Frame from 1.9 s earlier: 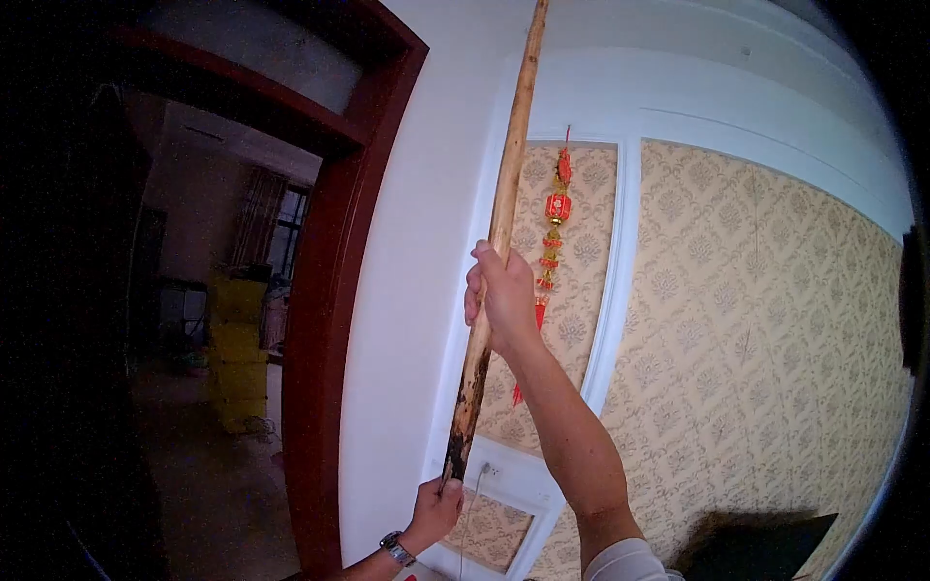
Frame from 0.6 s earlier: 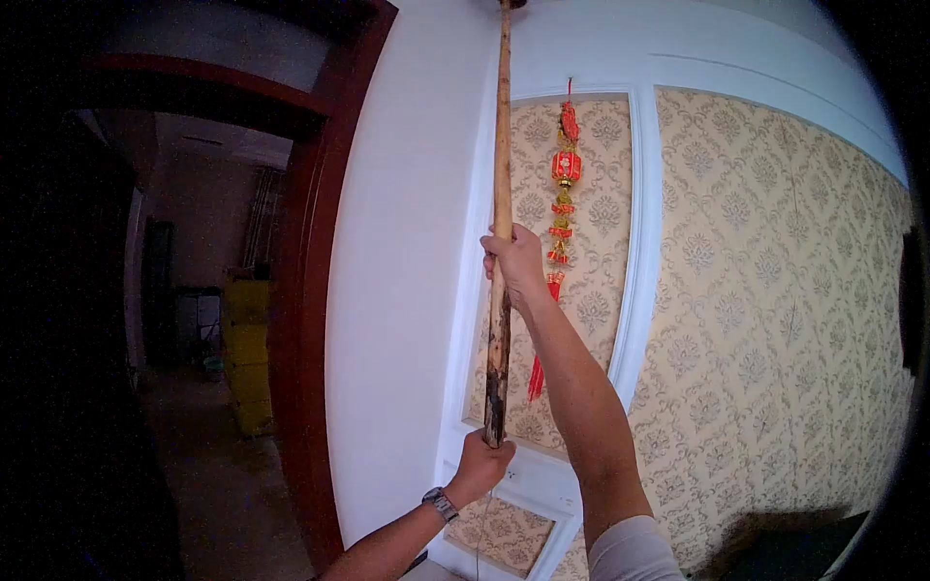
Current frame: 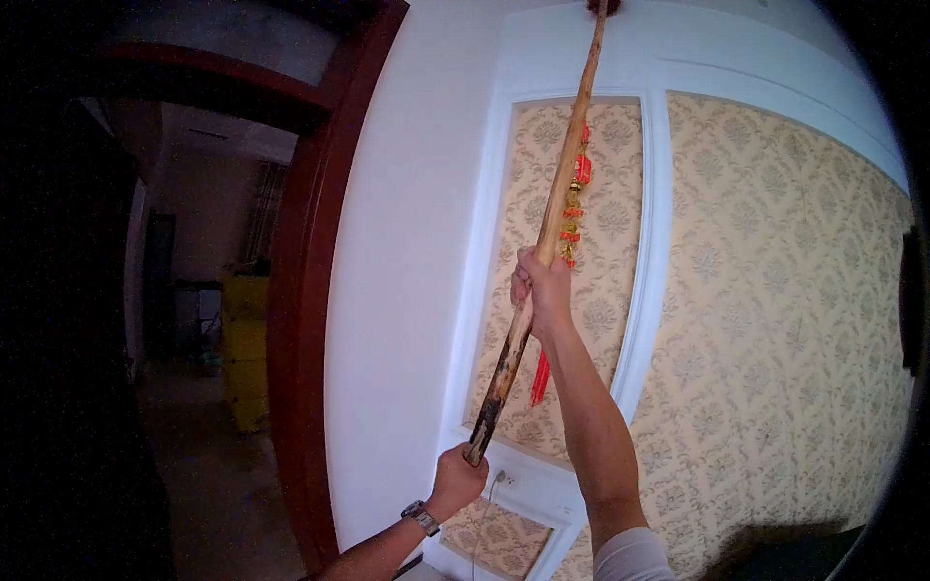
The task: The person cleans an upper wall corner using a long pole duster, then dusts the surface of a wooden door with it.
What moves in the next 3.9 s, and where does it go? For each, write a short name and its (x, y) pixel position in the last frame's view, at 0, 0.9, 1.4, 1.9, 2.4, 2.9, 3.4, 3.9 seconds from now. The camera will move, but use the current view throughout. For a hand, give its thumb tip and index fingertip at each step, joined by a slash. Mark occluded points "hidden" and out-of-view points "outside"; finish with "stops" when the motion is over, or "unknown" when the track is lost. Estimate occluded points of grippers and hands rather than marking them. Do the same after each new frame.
long wooden pole feather duster: (558, 196) (472, 156) (477, 169) (496, 164) (493, 155) (494, 163) (504, 189) (534, 177)
left hand: (484, 458)/(475, 465) (416, 444)/(409, 454) (464, 432)/(457, 427) (444, 430)/(433, 438) (449, 432)/(440, 435) (472, 470)/(464, 476) (460, 478)/(453, 478) (459, 435)/(453, 435)
right hand: (522, 254)/(527, 259) (438, 212)/(450, 228) (453, 217)/(462, 226) (469, 206)/(476, 216) (468, 199)/(466, 204) (467, 230)/(468, 235) (470, 266)/(473, 267) (494, 237)/(500, 237)

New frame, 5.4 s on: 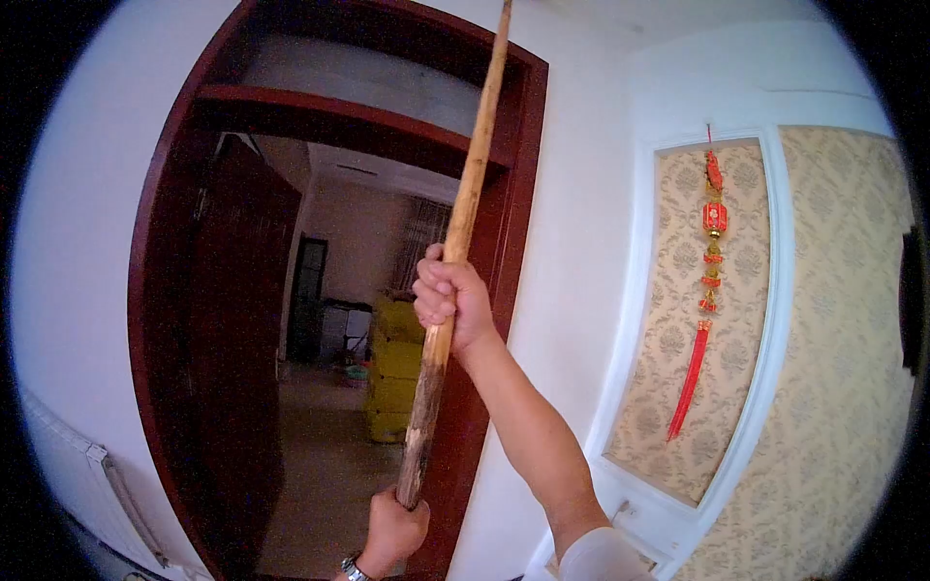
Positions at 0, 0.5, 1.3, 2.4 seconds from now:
long wooden pole feather duster: (474, 171) (384, 176) (480, 188) (245, 139)
left hand: (422, 503)/(412, 507) (411, 526)/(408, 533) (420, 536)/(418, 534) (344, 517)/(328, 517)
right hand: (436, 262)/(435, 254) (357, 299)/(360, 291) (430, 311)/(436, 305) (220, 259)/(230, 255)

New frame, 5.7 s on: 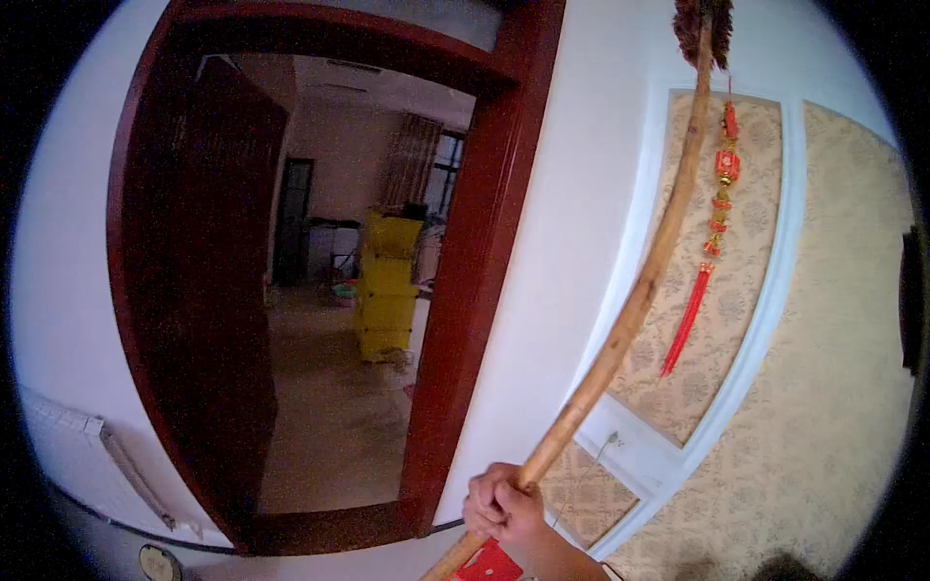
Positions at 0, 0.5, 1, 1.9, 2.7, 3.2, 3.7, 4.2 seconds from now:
long wooden pole feather duster: hidden hidden hidden (410, 483) (364, 526) (412, 575) (490, 576) (529, 534)

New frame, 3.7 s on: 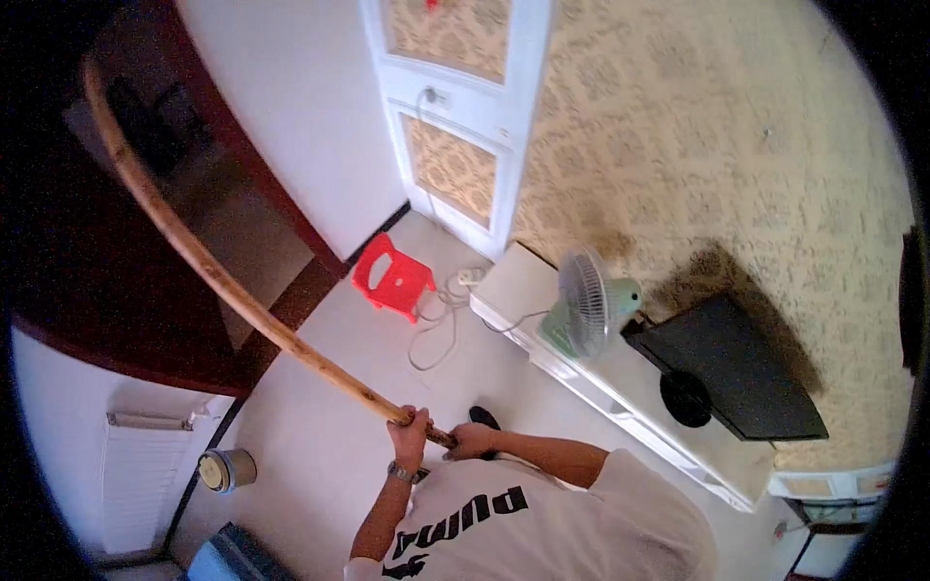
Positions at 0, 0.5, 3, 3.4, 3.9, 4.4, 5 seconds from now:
long wooden pole feather duster: (240, 301) (251, 244) hidden (106, 328) (97, 300) (188, 211) (211, 228)
left hand: (424, 412)/(415, 412) (403, 336)/(389, 332) unknown
right hand: (444, 461)/(460, 450) (476, 423)/(489, 420) unknown

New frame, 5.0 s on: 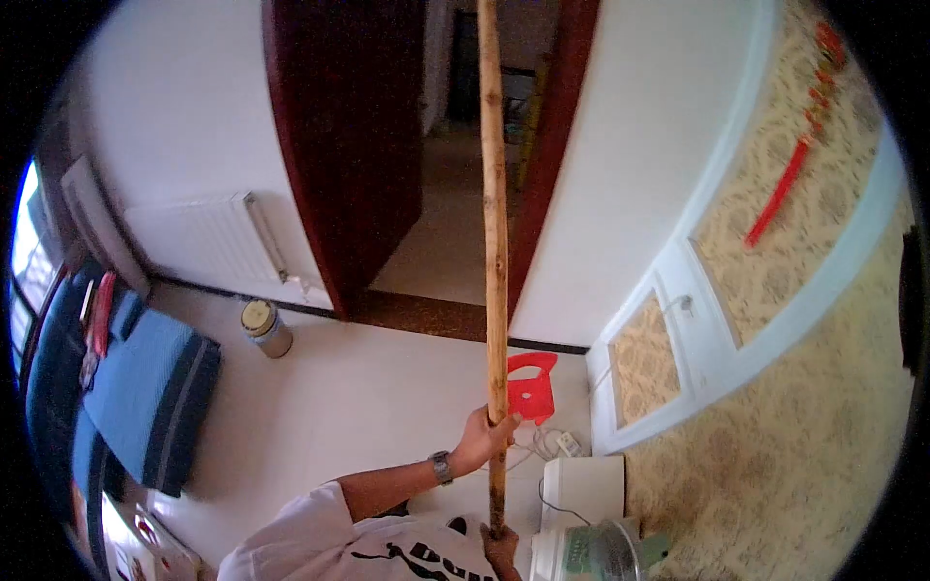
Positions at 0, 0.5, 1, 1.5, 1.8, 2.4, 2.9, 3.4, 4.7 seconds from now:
long wooden pole feather duster: (496, 240) (374, 216) (352, 219) (338, 223) (345, 209) (232, 247) (147, 340) (197, 273) (254, 247)
left hand: (518, 418)/(509, 420) (356, 375)/(349, 386) (310, 363)/(309, 366) (331, 361)/(328, 360) (336, 350)/(330, 354) (165, 213)/(174, 223) (82, 288)/(92, 291) (147, 261)/(153, 268) (226, 236)/(219, 244)
right hand: (482, 526)/(487, 535) (372, 462)/(379, 452) (330, 290)/(321, 294) (336, 136)/(323, 139) (338, 119)/(331, 132) (231, 303)/(238, 297) (254, 366)/(265, 357) (371, 281)/(373, 280) (419, 169)/(421, 168)

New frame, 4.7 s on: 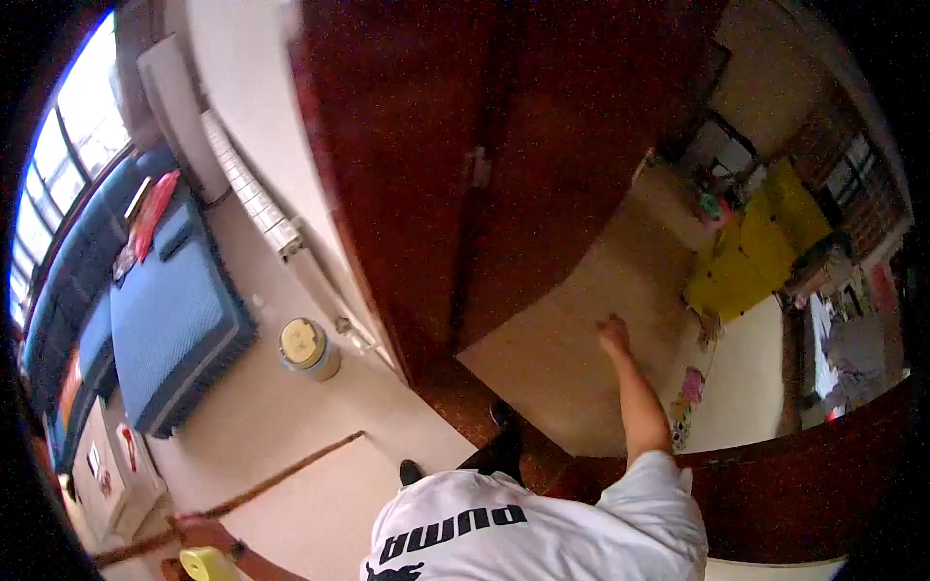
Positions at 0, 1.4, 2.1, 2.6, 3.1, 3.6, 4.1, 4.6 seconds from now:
long wooden pole feather duster: (240, 498) (590, 300) (571, 382) (491, 489) (513, 480) (343, 538) (344, 566) (342, 559)
dark red wooden door: (567, 167) (629, 142) (665, 159) (688, 189) (679, 207) (671, 249) (690, 279) (700, 285)
left hand: (189, 492)/(184, 475) (546, 229)/(547, 246) (552, 408)/(564, 413) (417, 534)/(445, 530) (449, 520)/(474, 518) (250, 532)/(286, 535) (269, 548)/(301, 552) (270, 541)/(290, 538)
right hand: (597, 325)/(602, 320) (668, 172)/(669, 171) (664, 209)/(664, 204) (648, 255)/(648, 246) (634, 273)/(632, 261) (581, 324)/(581, 307) (604, 355)/(606, 336) (648, 373)/(654, 355)

